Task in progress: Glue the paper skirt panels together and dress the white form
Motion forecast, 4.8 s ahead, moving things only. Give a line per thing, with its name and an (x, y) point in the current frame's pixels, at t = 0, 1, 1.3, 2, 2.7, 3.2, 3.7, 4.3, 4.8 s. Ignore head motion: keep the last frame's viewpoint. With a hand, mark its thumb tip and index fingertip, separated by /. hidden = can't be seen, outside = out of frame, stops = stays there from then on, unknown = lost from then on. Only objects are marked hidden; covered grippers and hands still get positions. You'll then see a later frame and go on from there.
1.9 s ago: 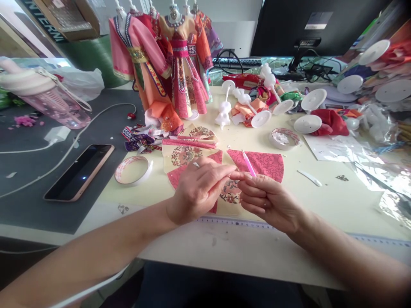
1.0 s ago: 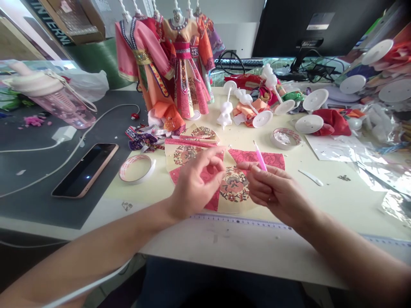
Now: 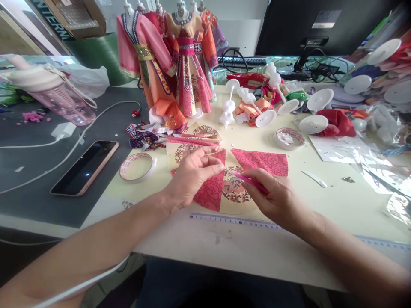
pink pen-shaped craft tool: (250, 181) (251, 184) (230, 203) (225, 206) (219, 206) (220, 205) (220, 206) (222, 206) (234, 197)
left hand: (225, 166)/(221, 150) (216, 155)/(218, 144) (197, 167)/(207, 157) (191, 187)/(194, 184) (194, 192)/(194, 189) (202, 197)/(197, 190) (201, 194)/(201, 189) (205, 198)/(208, 185) (207, 198)/(213, 183)
right hand: (245, 184)/(241, 178) (246, 188)/(246, 183) (233, 206)/(232, 205) (228, 207)/(228, 209) (224, 205)/(225, 209) (224, 206)/(225, 210) (225, 206)/(226, 210) (225, 207)/(226, 211) (233, 198)/(234, 201)

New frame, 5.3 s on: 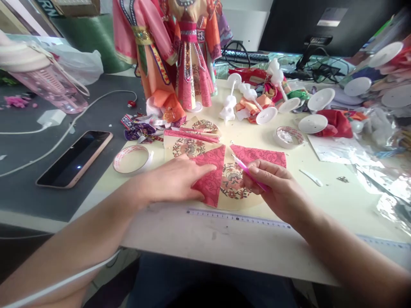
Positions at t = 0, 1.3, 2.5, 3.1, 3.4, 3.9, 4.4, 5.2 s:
pink pen-shaped craft tool: (249, 172) (246, 166) (254, 168) (265, 186) (267, 188) (265, 189) (263, 185) (260, 174)
left hand: (205, 193)/(216, 172) (239, 182)/(241, 168) (237, 182)/(237, 165) (227, 174)/(227, 167) (228, 176)/(226, 171) (228, 177)/(227, 173) (226, 172)/(226, 169) (224, 168)/(225, 166)
right hand: (248, 168)/(251, 180) (251, 167)/(245, 166) (255, 163)/(252, 165) (262, 188)/(260, 190) (266, 190)/(263, 193) (263, 191)/(262, 193) (261, 188)/(259, 189) (259, 177)/(259, 176)

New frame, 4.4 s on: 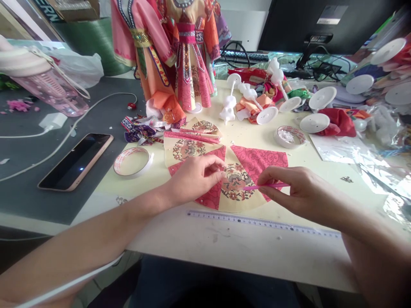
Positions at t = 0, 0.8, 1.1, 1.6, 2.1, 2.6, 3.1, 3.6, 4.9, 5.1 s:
pink pen-shaped craft tool: (265, 187) (261, 175) (259, 173) stops
left hand: (227, 173)/(227, 170) (225, 169)/(226, 167) (227, 172)/(226, 167) (230, 186)/(235, 171) (230, 187)/(236, 173) stops
right hand: (262, 189)/(261, 190) (261, 178)/(261, 177) (260, 176)/(260, 175) (260, 171)/(262, 172) (260, 174)/(261, 174) (262, 174)/(263, 174) (260, 173)/(262, 175) (263, 172)/(265, 175) (266, 169)/(271, 179) (265, 170)/(273, 181)

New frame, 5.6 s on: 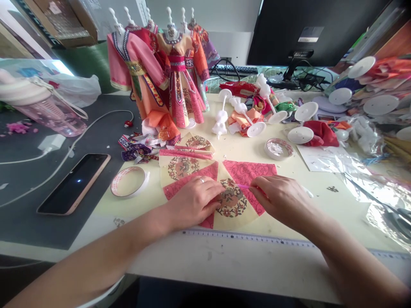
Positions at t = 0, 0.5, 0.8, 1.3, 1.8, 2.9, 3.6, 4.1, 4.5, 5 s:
pink pen-shaped craft tool: (250, 187) (251, 188) (251, 188) (250, 187) (250, 187) (250, 187) (250, 188) (263, 177) (261, 177) (250, 171)
left hand: (221, 203)/(227, 192) (220, 200)/(228, 191) (222, 198)/(229, 189) (224, 188)/(233, 179) (229, 183)/(237, 175) (228, 183)/(240, 174) (232, 187)/(244, 170) (230, 185)/(241, 165) (230, 186)/(243, 170) (221, 179)/(229, 161)
right hand: (253, 187)/(263, 197) (256, 187)/(262, 198) (255, 187)/(262, 199) (255, 186)/(262, 199) (253, 186)/(260, 197) (255, 184)/(261, 197) (256, 187)/(263, 201) (268, 176)/(269, 185) (266, 177)/(267, 183) (261, 176)/(254, 174)

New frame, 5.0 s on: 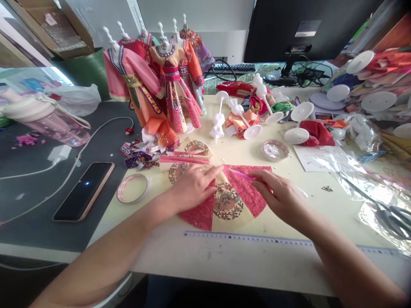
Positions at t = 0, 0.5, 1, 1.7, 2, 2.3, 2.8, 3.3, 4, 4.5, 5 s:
pink pen-shaped craft tool: (245, 176) (246, 176) (252, 170) (237, 200) (232, 206) (232, 209) (244, 196) (242, 185) (240, 184) (238, 179) (240, 190)
left hand: (218, 184)/(225, 167) (210, 194)/(218, 168) (220, 183)/(223, 184) (234, 199)/(239, 200) (236, 205)/(239, 203) (233, 208)/(232, 210) (223, 196)/(224, 203) (224, 194)/(232, 189) (223, 196)/(236, 190) (217, 183)/(219, 174) (213, 175)/(209, 168)
right hand: (255, 182)/(249, 178) (252, 180)/(252, 182) (255, 177)/(253, 175) (238, 201)/(229, 196) (236, 203)/(231, 201) (237, 205)/(234, 207) (235, 206)/(239, 213) (235, 194)/(228, 197) (238, 195)/(247, 206) (243, 184)/(243, 194) (240, 195)/(235, 188)

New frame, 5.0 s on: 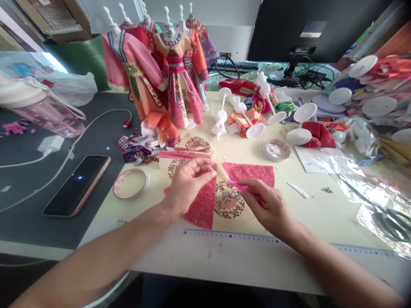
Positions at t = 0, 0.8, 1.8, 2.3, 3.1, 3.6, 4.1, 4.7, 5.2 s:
pink pen-shaped craft tool: (243, 188) (243, 191) (250, 190) (251, 197) (252, 194) (255, 190) (252, 193) (250, 195) (248, 198)
left hand: (217, 172)/(212, 165) (218, 177)/(217, 167) (219, 177)/(218, 169) (219, 190)/(227, 183) (219, 188)/(225, 183) (211, 178)/(223, 164) (218, 187)/(230, 179) (220, 191)/(231, 181) (220, 192)/(230, 184)
right hand: (243, 194)/(238, 186) (244, 196)/(237, 188) (250, 193)/(247, 190) (252, 197)/(247, 199) (252, 196)/(247, 197) (255, 192)/(253, 192) (254, 195)/(250, 194) (252, 197)/(249, 197) (248, 199)/(246, 200)

